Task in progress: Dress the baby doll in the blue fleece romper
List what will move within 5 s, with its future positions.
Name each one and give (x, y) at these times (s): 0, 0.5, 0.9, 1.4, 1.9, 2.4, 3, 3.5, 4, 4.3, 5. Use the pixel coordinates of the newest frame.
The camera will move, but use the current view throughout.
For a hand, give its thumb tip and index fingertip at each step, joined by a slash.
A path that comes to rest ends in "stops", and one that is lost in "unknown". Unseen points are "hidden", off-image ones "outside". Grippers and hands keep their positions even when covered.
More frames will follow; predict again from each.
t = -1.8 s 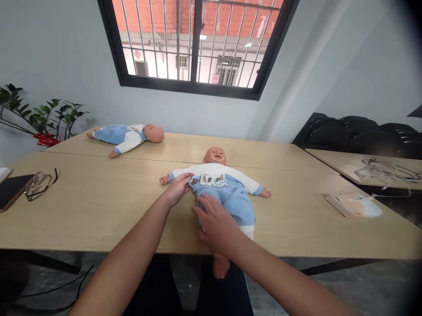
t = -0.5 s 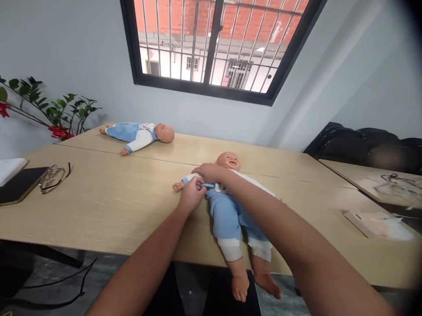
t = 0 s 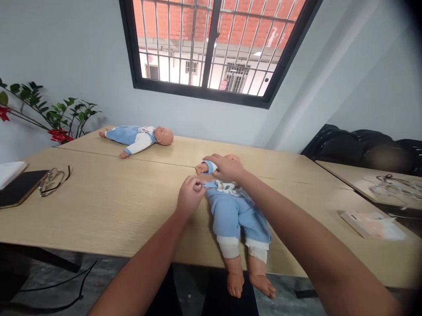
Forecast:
baby doll in white shirt: (231, 196) (233, 197) (234, 202) (236, 204) (235, 202) (236, 203) (236, 205) stops
blue fleece romper: (235, 210) (237, 213) (237, 217) (239, 219) (239, 219) (239, 220) (240, 221) stops
left hand: (202, 188)/(203, 186) (200, 185)/(201, 183) (201, 184)/(203, 182) (204, 184)/(203, 182) (205, 189)/(206, 185) (204, 186)/(203, 181) (197, 179)/(194, 180) (208, 204)/(204, 202) (207, 197)/(204, 200) (208, 199)/(202, 198) (199, 192)/(197, 197)
right hand: (216, 171)/(204, 159) (223, 180)/(213, 176) (219, 186)/(206, 182) (218, 188)/(210, 185) (223, 181)/(222, 184) (217, 185)/(214, 183) (213, 177)/(212, 185) (208, 184)/(219, 200) (209, 190)/(222, 195) (211, 186)/(219, 191) (205, 187)/(210, 192)

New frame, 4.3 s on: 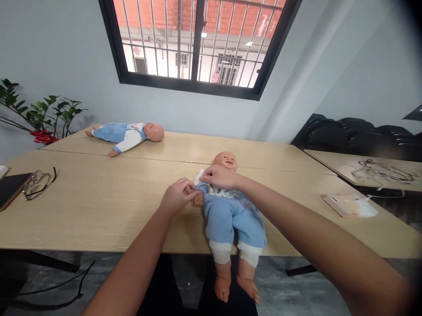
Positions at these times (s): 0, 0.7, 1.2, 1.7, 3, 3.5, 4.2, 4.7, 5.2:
blue fleece romper: (232, 212) (231, 212) (228, 214) (225, 216) (229, 220) (232, 216) (231, 221) (232, 222) (234, 223)
left hand: (199, 191)/(193, 191) (190, 185)/(188, 190) (184, 189)/(182, 192) (184, 193)/(183, 195) (198, 202)/(191, 206) (196, 205)/(188, 203) (200, 192)/(198, 179) (195, 193)/(192, 195) unknown
right hand: (200, 179)/(209, 183) (195, 180)/(200, 185) (194, 185)/(198, 188) (193, 187)/(191, 191) (191, 181)/(196, 180) (207, 164)/(214, 167) (207, 169)/(211, 174) (211, 167)/(214, 173) (213, 167)/(217, 175)

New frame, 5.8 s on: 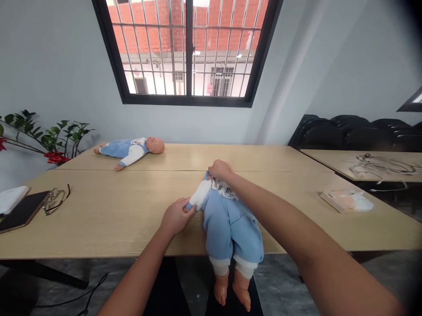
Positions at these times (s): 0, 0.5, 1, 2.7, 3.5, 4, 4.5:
baby doll in white shirt: (226, 201) (223, 204) (225, 205) (223, 209) (228, 205) stops
left hand: (195, 205)/(197, 202) (188, 194)/(189, 197) (183, 191)/(187, 194) unknown
right hand: (211, 172)/(213, 174) (208, 175)/(212, 179) (209, 190)/(209, 192) (249, 183)/(255, 170) (248, 187)/(241, 187) (250, 185)/(246, 188) (248, 185)/(242, 188)

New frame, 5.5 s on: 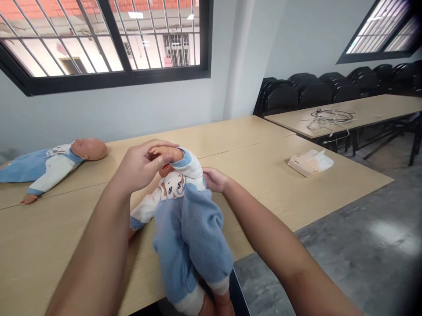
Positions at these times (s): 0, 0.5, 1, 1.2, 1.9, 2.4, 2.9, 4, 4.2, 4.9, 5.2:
baby doll in white shirt: (181, 205) (180, 205) (181, 205) (182, 204) (188, 206) (191, 202) (187, 198) (183, 219) (180, 225) (180, 225) (179, 221)
blue fleece romper: (187, 231) (186, 228) (187, 229) (188, 230) (193, 225) (204, 224) (196, 215) (193, 229) (190, 234) (190, 228) (189, 227)
left hand: (172, 153)/(176, 146) (168, 148)/(171, 146) (167, 147)/(170, 145) (169, 148)/(172, 146) (202, 167)/(203, 160) (225, 193)/(226, 184) (203, 284)/(200, 280) outside outside (168, 302)/(173, 297) (155, 310)/(159, 300)
right hand: (195, 170)/(189, 172) (196, 173)/(190, 173) (200, 168)/(200, 174) (210, 179)/(208, 188) (208, 184)/(205, 191) unknown

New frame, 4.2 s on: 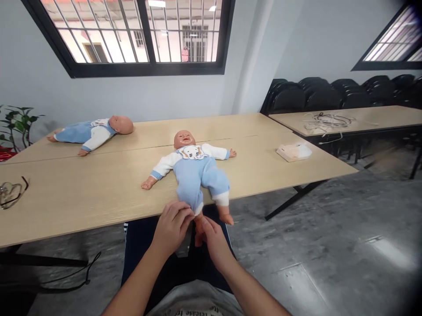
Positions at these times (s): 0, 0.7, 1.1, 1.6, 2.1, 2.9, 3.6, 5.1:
left hand: (189, 215)/(191, 214) (184, 203)/(186, 203) (176, 208)/(177, 207) (202, 207)/(205, 207) (207, 201)/(208, 203) (207, 204)/(204, 209) (153, 173)/(155, 170) (149, 175)/(148, 168)
right hand: (201, 217)/(197, 229) (204, 213)/(185, 226) (190, 209)/(183, 226) (191, 229)/(187, 220) (213, 217)/(218, 205) (229, 208)/(218, 205) (223, 216)/(218, 214) (157, 172)/(154, 163)

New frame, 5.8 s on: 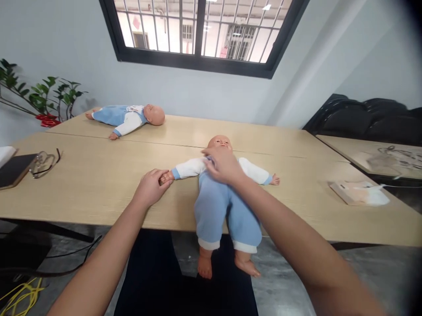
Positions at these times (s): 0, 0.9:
left hand: (171, 179)/(169, 171) (171, 173)/(166, 163)
right hand: (204, 161)/(202, 153) (263, 182)/(263, 173)

